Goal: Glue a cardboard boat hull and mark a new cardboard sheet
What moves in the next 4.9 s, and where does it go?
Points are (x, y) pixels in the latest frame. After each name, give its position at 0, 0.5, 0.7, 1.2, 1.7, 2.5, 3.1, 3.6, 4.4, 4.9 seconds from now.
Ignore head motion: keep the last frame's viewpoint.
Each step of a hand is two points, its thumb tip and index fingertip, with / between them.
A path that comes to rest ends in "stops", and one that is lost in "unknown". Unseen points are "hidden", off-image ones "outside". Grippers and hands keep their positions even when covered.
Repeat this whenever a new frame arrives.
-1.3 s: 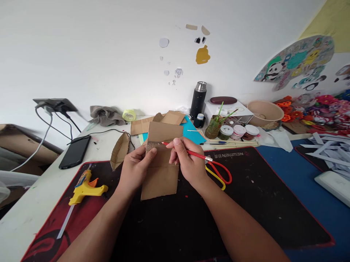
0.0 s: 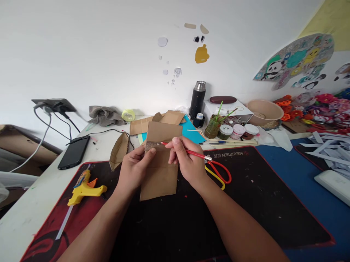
rectangular brown cardboard sheet: (161, 160) (162, 160) (162, 160) (162, 160) (162, 160) (154, 155) (157, 160) (157, 161) stops
clear plastic ruler: (162, 147) (162, 147) (162, 147) (162, 147) (162, 147) (165, 138) (167, 142) stops
red pencil: (189, 151) (188, 151) (189, 151) (188, 151) (188, 151) (211, 138) (204, 138) (201, 137) (194, 135) (193, 135)
left hand: (158, 148)/(160, 147) (159, 148)/(160, 148) (158, 148)/(160, 147) (158, 148)/(161, 147) (158, 148)/(160, 147) (145, 142)/(150, 141) (144, 145)/(155, 145) stops
right hand: (174, 138)/(166, 150) (174, 138)/(166, 149) (174, 138)/(166, 149) (174, 138)/(166, 149) (173, 138)/(166, 149) (205, 120)/(195, 127) (199, 122)/(192, 129) (196, 123)/(191, 131) (194, 124)/(189, 132) (194, 124)/(189, 133)

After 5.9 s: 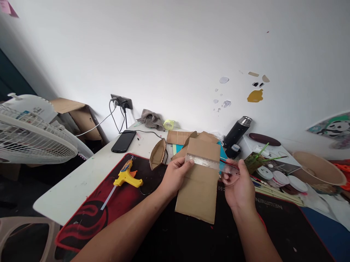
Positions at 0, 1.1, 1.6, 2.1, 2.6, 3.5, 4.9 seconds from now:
rectangular brown cardboard sheet: (200, 178) (200, 177) (199, 176) (196, 173) (196, 173) (196, 174) (196, 171)
red pencil: (235, 167) (236, 168) (237, 168) stops
left hand: (198, 159)/(199, 163) (198, 160)/(198, 162) (197, 159)/(196, 160) (195, 157)/(193, 157) stops
right hand: (241, 158)/(228, 162) (240, 157)/(227, 163) (241, 156)/(226, 163) (238, 156)/(224, 162) (235, 156)/(224, 162) stops

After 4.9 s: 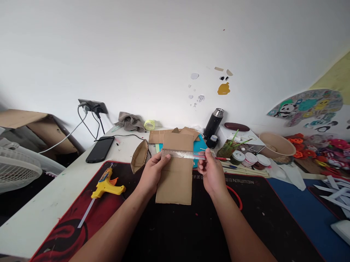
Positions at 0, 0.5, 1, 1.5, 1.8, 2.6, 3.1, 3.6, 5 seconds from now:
rectangular brown cardboard sheet: (176, 167) (176, 167) (173, 166) (172, 163) (172, 162) (174, 157) (172, 153) (173, 151) (172, 149)
left hand: (172, 154)/(172, 154) (170, 153)/(171, 155) (168, 150)/(169, 153) (167, 150)/(167, 150) (167, 152)/(164, 148) (167, 157)/(169, 147) (166, 158)/(166, 147) (167, 156)/(167, 145) (167, 154)/(165, 144)
right hand: (206, 147)/(201, 156) (204, 147)/(199, 156) (203, 148)/(198, 157) (203, 148)/(197, 156) (201, 148)/(197, 156) (204, 147)/(200, 155) (203, 148)/(199, 156) (201, 149)/(198, 156) (198, 149)/(197, 157)

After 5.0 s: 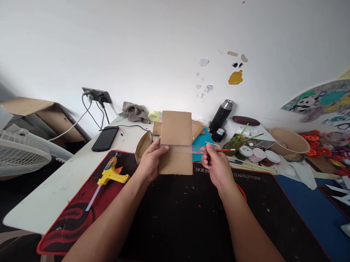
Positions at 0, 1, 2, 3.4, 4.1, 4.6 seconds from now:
rectangular brown cardboard sheet: (177, 141) (176, 142) (177, 141) (166, 136) (180, 144) (186, 147)
clear plastic ruler: (188, 149) (188, 149) (188, 149) (178, 140) (184, 153) (183, 156)
red pencil: (217, 151) (216, 151) (216, 150) (226, 151) (211, 163) (208, 163)
left hand: (171, 146)/(170, 136) (171, 146)/(169, 135) (171, 147)/(170, 135) (162, 143)/(160, 133) (178, 150)/(176, 140) (182, 154)/(182, 143)
right hand: (205, 142)/(202, 150) (206, 142)/(202, 151) (207, 141)/(202, 151) (227, 137)/(215, 148) (197, 152)/(189, 156) (195, 151)/(186, 155)

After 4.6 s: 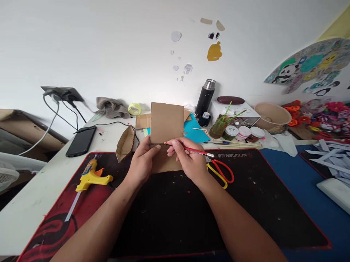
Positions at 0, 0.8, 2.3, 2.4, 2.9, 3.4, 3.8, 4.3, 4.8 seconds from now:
rectangular brown cardboard sheet: (167, 136) (168, 136) (168, 137) (168, 137) (168, 137) (168, 137) (166, 137) (156, 132) (154, 132)
clear plastic ruler: (165, 146) (164, 146) (164, 147) (164, 147) (164, 147) (164, 147) (170, 146) (169, 136) (167, 135)
red pencil: (189, 149) (188, 149) (188, 148) (188, 148) (188, 149) (187, 148) (199, 145) (218, 138) (212, 135)
left hand: (163, 144)/(163, 133) (164, 144)/(163, 134) (163, 145)/(163, 133) (163, 145)/(163, 133) (163, 145)/(163, 133) (164, 145)/(163, 134) (162, 143)/(161, 132) (149, 138)/(147, 128) (147, 138)/(146, 128)
right hand: (173, 139)/(166, 145) (173, 139)/(166, 145) (172, 140)/(166, 145) (172, 140)/(166, 146) (172, 140)/(166, 147) (172, 140)/(166, 146) (184, 133)/(175, 137) (212, 120)/(200, 127) (205, 121)/(196, 127)

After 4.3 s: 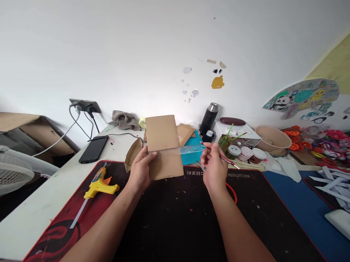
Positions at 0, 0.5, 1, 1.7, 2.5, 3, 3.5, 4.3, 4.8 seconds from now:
rectangular brown cardboard sheet: (164, 146) (163, 147) (164, 148) (168, 148) (165, 137) (167, 141) stops
red pencil: (221, 156) (215, 154) (212, 155) (207, 155) stops
left hand: (159, 152)/(157, 142) (157, 152)/(156, 142) (159, 152)/(157, 143) (163, 162)/(162, 145) (164, 156)/(162, 144) (165, 158)/(163, 143) (163, 152)/(160, 140) stops
right hand: (216, 140)/(205, 145) (209, 140)/(201, 145) (207, 140)/(196, 148) (197, 143)/(193, 150) (197, 143)/(192, 149) (197, 143)/(193, 150) (195, 144)/(191, 150) stops

